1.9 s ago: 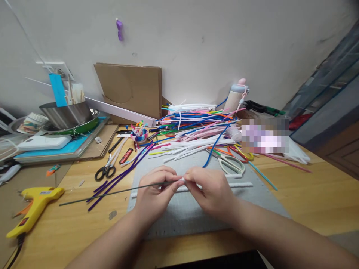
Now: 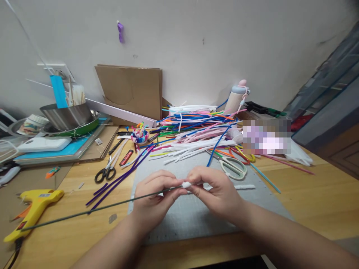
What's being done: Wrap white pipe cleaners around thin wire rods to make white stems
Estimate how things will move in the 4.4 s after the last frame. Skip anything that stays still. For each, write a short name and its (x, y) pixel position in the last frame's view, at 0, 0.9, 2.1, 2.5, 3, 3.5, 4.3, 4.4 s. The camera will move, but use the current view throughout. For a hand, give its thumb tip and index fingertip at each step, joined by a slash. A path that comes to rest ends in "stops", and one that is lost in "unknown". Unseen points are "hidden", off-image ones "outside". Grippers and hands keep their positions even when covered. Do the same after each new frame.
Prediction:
thin dark green wire rod: (115, 203) (124, 216) (122, 190) (125, 199) (124, 198) (127, 180) (134, 179) (134, 178)
left hand: (185, 192)/(185, 186) (184, 191)/(184, 187) (175, 183)/(178, 183) (180, 187)/(182, 187) (183, 187)/(180, 190) (181, 181)/(177, 185) (182, 182)/(180, 184) (181, 182)/(180, 182)
right hand: (189, 187)/(188, 191) (188, 187)/(189, 191) (188, 182)/(184, 185) (189, 185)/(187, 192) (187, 186)/(187, 195) (185, 181)/(185, 189) (182, 182)/(185, 190) (183, 181)/(186, 187)

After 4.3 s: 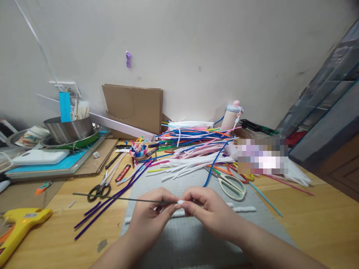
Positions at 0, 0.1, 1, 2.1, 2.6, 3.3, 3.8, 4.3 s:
thin dark green wire rod: (132, 200) (132, 199) (124, 209) (131, 191) (131, 192) (128, 203) stops
left hand: (181, 204)/(179, 206) (180, 203)/(179, 203) (178, 206)/(180, 204) (177, 200)/(174, 200) (175, 199)/(176, 199) (178, 201)/(176, 203) (178, 201)/(177, 200) (177, 203)/(179, 203)
right hand: (181, 204)/(184, 213) (182, 203)/(185, 209) (183, 207)/(183, 216) (183, 203)/(181, 204) (184, 199)/(183, 205) (188, 200)/(188, 209) (184, 201)/(182, 206) (184, 207)/(178, 203)

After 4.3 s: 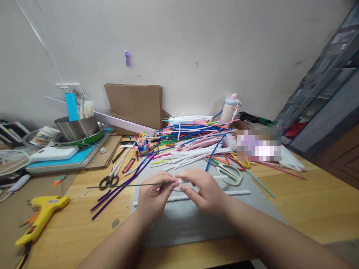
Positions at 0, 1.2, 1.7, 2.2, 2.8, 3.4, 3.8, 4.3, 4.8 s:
thin dark green wire rod: (135, 185) (130, 189) (132, 192) (132, 188) (130, 189) (132, 181) (131, 179) (136, 177) (134, 183)
left hand: (177, 184)/(178, 184) (175, 183)/(175, 182) (176, 184)/(178, 184) (175, 182)/(176, 180) (174, 183)/(176, 181) (176, 184)/(175, 182) (172, 179)/(171, 180) (173, 180)/(173, 179) (176, 183)/(177, 183)
right hand: (183, 187)/(178, 184) (183, 183)/(183, 188) (185, 183)/(183, 182) (185, 180)/(185, 184) (184, 182)/(183, 188) (184, 183)/(186, 187) (185, 181)/(182, 179) (187, 180)/(184, 183) (186, 184)/(183, 184)

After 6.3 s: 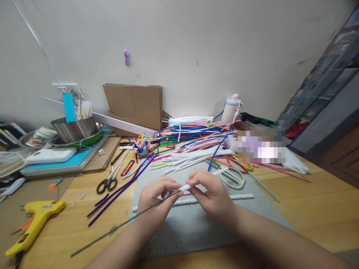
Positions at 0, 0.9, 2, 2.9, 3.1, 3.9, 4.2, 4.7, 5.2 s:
thin dark green wire rod: (134, 217) (130, 190) (134, 182) (135, 179) (136, 180) (145, 176) (151, 186) (150, 192) (151, 182)
white pipe cleaner: (186, 188) (182, 184) (180, 187) (180, 184) (181, 185) (189, 164) (205, 177) (210, 179) (200, 171)
left hand: (182, 192)/(181, 190) (175, 187)/(177, 186) (181, 189)/(182, 185) (174, 184)/(175, 183) (177, 185)/(178, 186) (161, 171)/(161, 174) (178, 181)/(181, 188) (183, 188)/(182, 189) (174, 178)/(170, 178)
right hand: (190, 185)/(189, 190) (186, 187)/(183, 185) (186, 189)/(185, 194) (186, 188)/(182, 189) (186, 188)/(183, 192) (185, 202)/(177, 194) (181, 184)/(179, 183) (185, 182)/(188, 190) (188, 187)/(187, 200)

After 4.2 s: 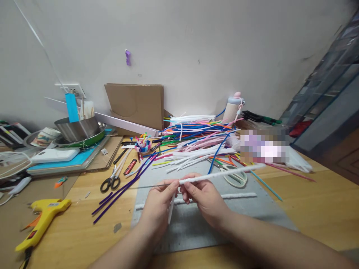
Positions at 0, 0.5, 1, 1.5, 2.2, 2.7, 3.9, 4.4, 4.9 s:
thin dark green wire rod: (154, 185) (153, 191) (154, 181) (143, 167) (139, 180) (135, 179) (148, 171) (148, 173) (149, 175)
white pipe cleaner: (208, 176) (212, 177) (202, 170) (181, 179) (182, 185) stops
left hand: (180, 180)/(183, 187) (185, 186)/(184, 188) (176, 177)/(172, 177) (175, 177)/(172, 176) (182, 185)/(180, 184) (181, 185)/(179, 184) (176, 180)/(173, 178) (179, 182)/(177, 180) (181, 184)/(180, 184)
right hand: (184, 183)/(182, 182) (187, 181)/(190, 189) (190, 186)/(190, 198) (187, 185)/(182, 183) (187, 188)/(183, 190) (187, 188)/(185, 192) (186, 188)/(181, 185) (188, 187)/(185, 192) (187, 189)/(186, 195)

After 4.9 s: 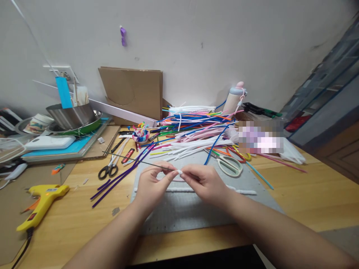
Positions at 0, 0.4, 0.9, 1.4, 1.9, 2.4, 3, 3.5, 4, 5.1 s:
thin dark green wire rod: (146, 163) (147, 156) (147, 159) (143, 168) (139, 168) (143, 167) (142, 171) (141, 173) (137, 175) (138, 177)
left hand: (177, 172)/(176, 172) (179, 172)/(177, 172) (180, 173)/(178, 174) (180, 176)/(181, 176) (179, 176)/(180, 173) (182, 178)/(182, 173) (180, 178)/(183, 177) (183, 178)/(185, 172) (179, 177)/(183, 176) (180, 178)/(181, 176)
right hand: (183, 176)/(183, 182) (184, 170)/(185, 179) (185, 173)/(185, 175) (184, 177)/(186, 178) (185, 175)/(187, 182) (186, 176)/(189, 180) (183, 177)/(185, 190) (186, 176)/(187, 178) (183, 181)/(180, 175) (184, 179)/(189, 182)

